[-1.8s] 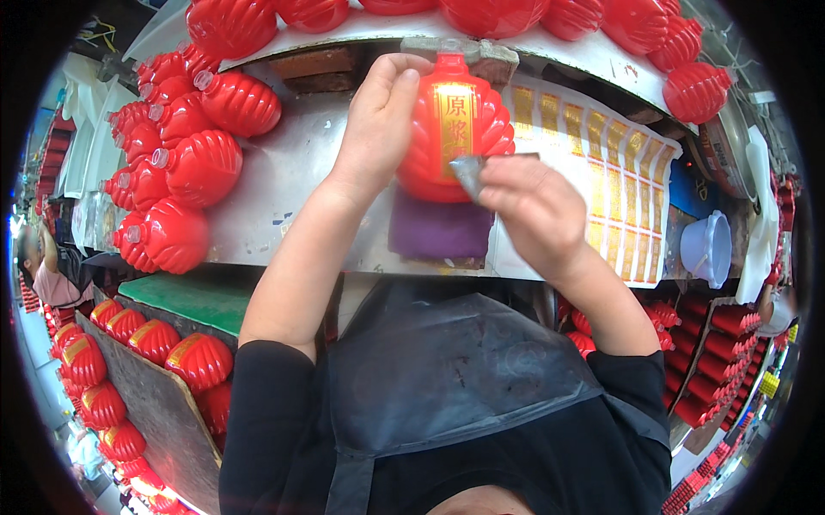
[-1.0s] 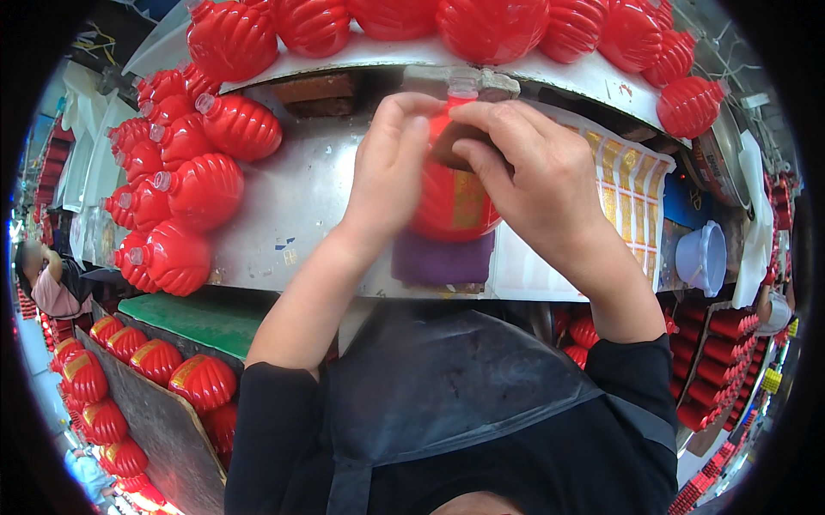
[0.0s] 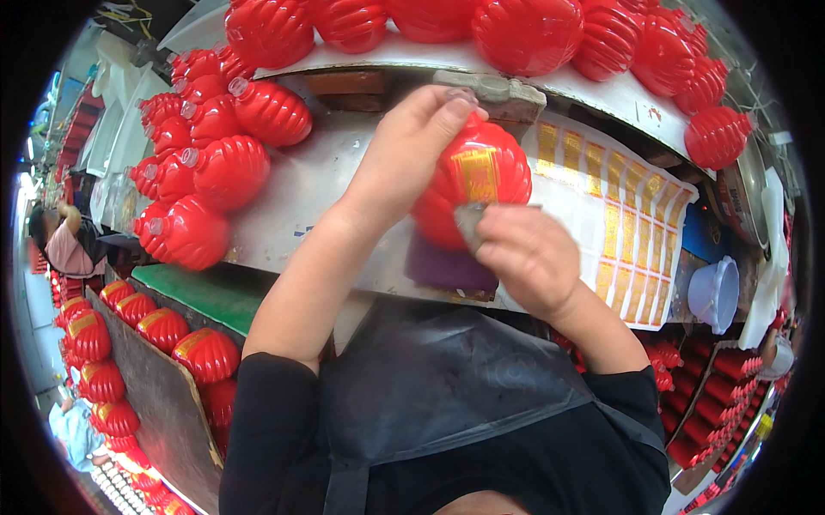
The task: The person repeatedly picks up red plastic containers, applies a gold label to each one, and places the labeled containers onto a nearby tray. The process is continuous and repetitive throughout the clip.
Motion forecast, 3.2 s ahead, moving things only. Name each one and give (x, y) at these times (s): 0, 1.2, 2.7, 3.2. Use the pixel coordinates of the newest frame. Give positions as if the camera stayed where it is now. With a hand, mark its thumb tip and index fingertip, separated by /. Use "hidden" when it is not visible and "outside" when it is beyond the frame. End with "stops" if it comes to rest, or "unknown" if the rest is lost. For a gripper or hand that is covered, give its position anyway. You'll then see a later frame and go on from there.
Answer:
red ribbed plastic bottle: (472, 178) (120, 400) (109, 360) (109, 360)
red ribbed plastic bottle: (717, 136) (717, 136) (717, 136) (701, 128)
flat brown scraper: (473, 224) (397, 129) (704, 192) hidden
left hand: (465, 103)/(475, 106) (76, 405)/(79, 394) (160, 96)/(182, 61) (413, 146)/(418, 131)
right hand: (497, 230)/(492, 227) (398, 111)/(374, 87) (728, 139)/(719, 131) (725, 96)/(733, 108)

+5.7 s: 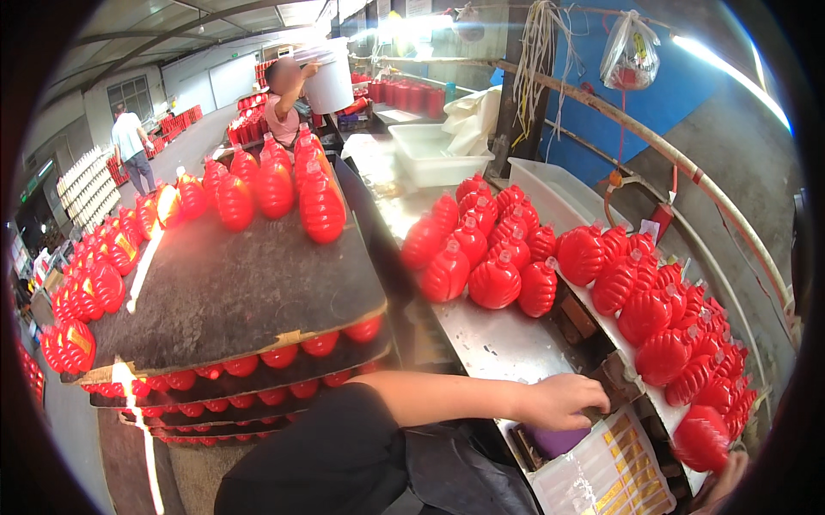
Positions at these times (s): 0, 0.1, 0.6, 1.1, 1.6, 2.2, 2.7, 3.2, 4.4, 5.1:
red ribbed plastic bottle: (703, 439) (655, 433) (593, 404) (599, 420) (591, 414) (581, 400) (586, 402) (593, 404) stops
flat brown scraper: hidden hidden hidden hidden hidden outside outside outside (590, 444) (597, 443)
gold label with Chinese characters: outside outside outside outside outside outside outside outside (598, 405) (597, 406)
left hand: (579, 427)/(599, 410) (590, 433)/(621, 406) (588, 413)/(601, 376) (605, 407)/(611, 390) (600, 408)/(598, 378) (587, 377)/(586, 370) (586, 385)/(590, 364) (586, 413)/(594, 370) (597, 402)/(617, 373) (590, 407)/(614, 371)
right hand: (720, 448)/(714, 453) (699, 438)/(696, 443) (627, 393)/(625, 387) (619, 425)/(622, 414) (608, 422)/(611, 412) outside outside outside (597, 423)/(614, 404) (610, 408)/(627, 395)

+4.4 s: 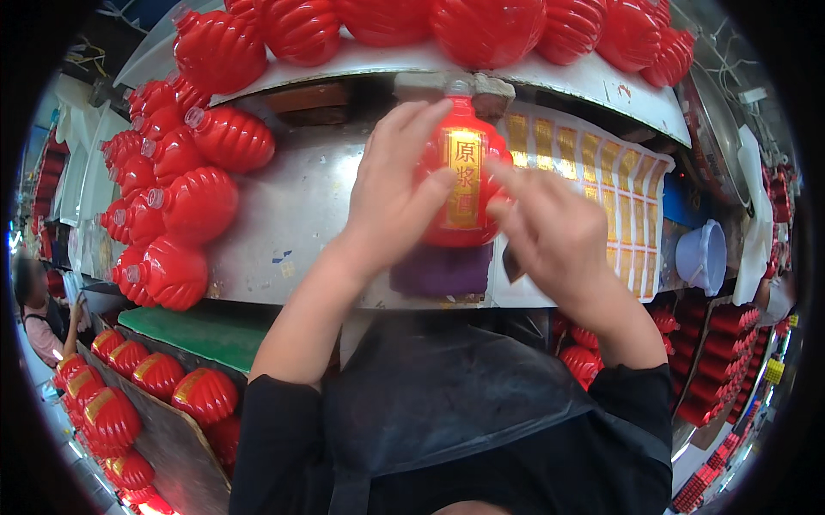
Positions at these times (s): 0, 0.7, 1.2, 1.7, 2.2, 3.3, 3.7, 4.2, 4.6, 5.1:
flat brown scraper: (513, 261) (522, 235) (519, 258) (516, 258) (532, 251) (518, 257) (511, 257) (522, 240) (511, 239) (514, 239)
left hand: (456, 178)/(438, 108) (454, 195)/(430, 109) (452, 214)/(415, 126) (456, 217)/(418, 126) (416, 185)/(408, 130) (443, 192)/(406, 132) (457, 196)/(408, 131) (453, 190)/(419, 108) (458, 192)/(450, 119) (458, 195)/(450, 119)
right hand: (491, 212)/(486, 168) (487, 171)/(491, 119) (477, 194)/(493, 119) (469, 200)/(493, 120) (493, 180)/(493, 121) (474, 195)/(497, 124) (470, 194)/(496, 123) (498, 163)/(503, 111) (479, 175)/(478, 128) (481, 182)/(474, 130)

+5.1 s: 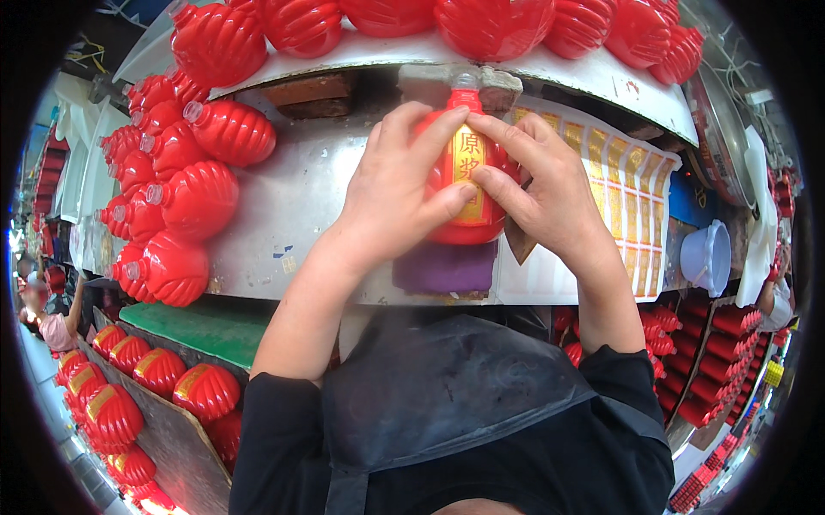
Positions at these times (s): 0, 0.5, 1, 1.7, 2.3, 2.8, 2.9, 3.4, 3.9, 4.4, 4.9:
red ribbed plastic bottle: (464, 171) (465, 175) (464, 171) (461, 168) (461, 168) (463, 170) (462, 166) (459, 170) (462, 172) (464, 189) (457, 187)
flat brown scraper: (520, 237) (482, 156) (479, 232) (505, 265) (534, 198) (452, 221) (449, 249) (499, 211) (475, 93) (504, 122) (473, 200)
gold label with Chinese characters: (468, 169) (464, 175) (467, 167) (462, 163) (466, 166) (469, 163) (467, 165) (466, 163) (466, 170) (467, 200) (456, 193)
left hand: (463, 190)/(456, 113) (464, 184)/(441, 96) (446, 175)/(413, 121) (457, 202)/(410, 128) (457, 204)/(407, 128) (426, 186)/(412, 132) (424, 183)/(413, 133) (426, 180)/(406, 124) (467, 164)/(425, 87) (480, 185)/(443, 79) (456, 120)/(453, 90)
right hand: (487, 177)/(480, 124) (500, 144)/(491, 117) (508, 248)/(499, 235) (493, 200)/(516, 161) (534, 166)/(527, 140) (480, 245)/(460, 237) (475, 269)/(458, 268) (503, 220)/(504, 197) (481, 93)/(471, 62) (507, 120)/(500, 79) (499, 216)/(494, 216)

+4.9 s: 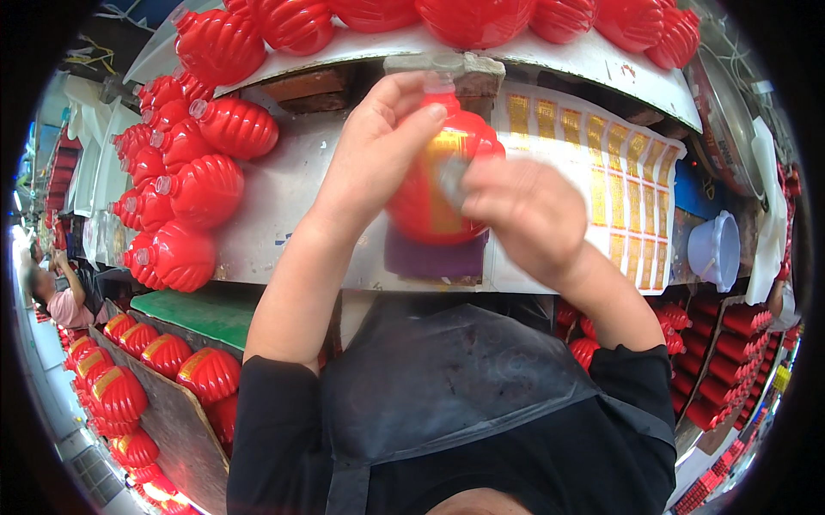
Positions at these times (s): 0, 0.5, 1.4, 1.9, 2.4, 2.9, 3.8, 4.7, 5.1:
red ribbed plastic bottle: (445, 171) (449, 175) (440, 158) (438, 156) (439, 169) (440, 167) (230, 393) (141, 436) (137, 433)
flat brown scraper: (455, 182) (482, 112) (475, 201) (436, 215) (461, 144) (441, 169) (416, 109) (423, 118) (300, 173)
gold label with Chinese characters: (443, 178) (447, 188) (440, 155) (438, 151) (467, 191) (452, 146) (234, 383) (129, 440) (125, 433)
left hand: (440, 106)/(439, 78) (418, 102)/(431, 82) (413, 92)/(401, 74) (404, 88)/(397, 74) (413, 96)/(414, 85) (409, 103)/(405, 93) (185, 417)/(157, 397) (107, 427)/(112, 430) (109, 437)/(107, 434)
right hand: (484, 198)/(473, 195) (485, 112)/(474, 74) (497, 212)/(500, 207) (464, 236)/(451, 232) (468, 141)/(469, 106) (462, 177)/(444, 147) (432, 100)/(402, 65) (432, 95)/(397, 85) (237, 160)/(245, 128)

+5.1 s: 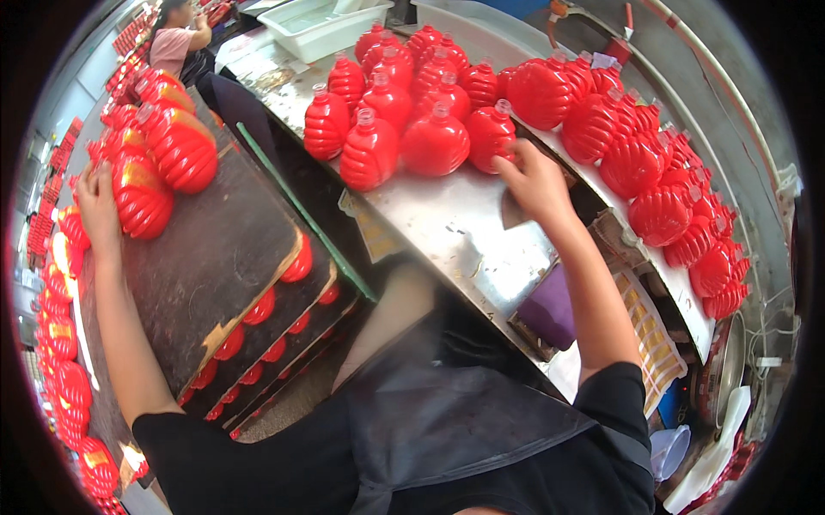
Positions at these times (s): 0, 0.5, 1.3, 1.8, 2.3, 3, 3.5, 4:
red ribbed plastic bottle: (434, 143) (430, 155) (738, 385) (722, 374) (722, 372) (716, 331) (589, 274) (591, 273)
red ribbed plastic bottle: (369, 153) (369, 153) (400, 157) (437, 171) (471, 179) (478, 180) stops
flat brown scraper: (514, 209) (461, 189) (718, 421) (706, 396) (711, 393) (668, 372) (615, 347) hidden
gold label with Chinese characters: (628, 304) (628, 304) (628, 304) (628, 304) (628, 304) (628, 304) (628, 304) (582, 354)
left hand: (98, 164)/(95, 160) (378, 219)/(371, 188) (400, 112)/(395, 101) (443, 133)/(443, 123) (470, 156)/(473, 138) (597, 298)/(638, 280) (599, 269)/(597, 230) (600, 270)/(587, 229)
right hand: (496, 160)/(508, 149) (447, 140)/(458, 133) (740, 410)/(736, 408) (729, 382)/(731, 392) (724, 384)/(720, 391) (748, 346)/(745, 349) (628, 309)/(631, 300) (561, 381)/(578, 363)

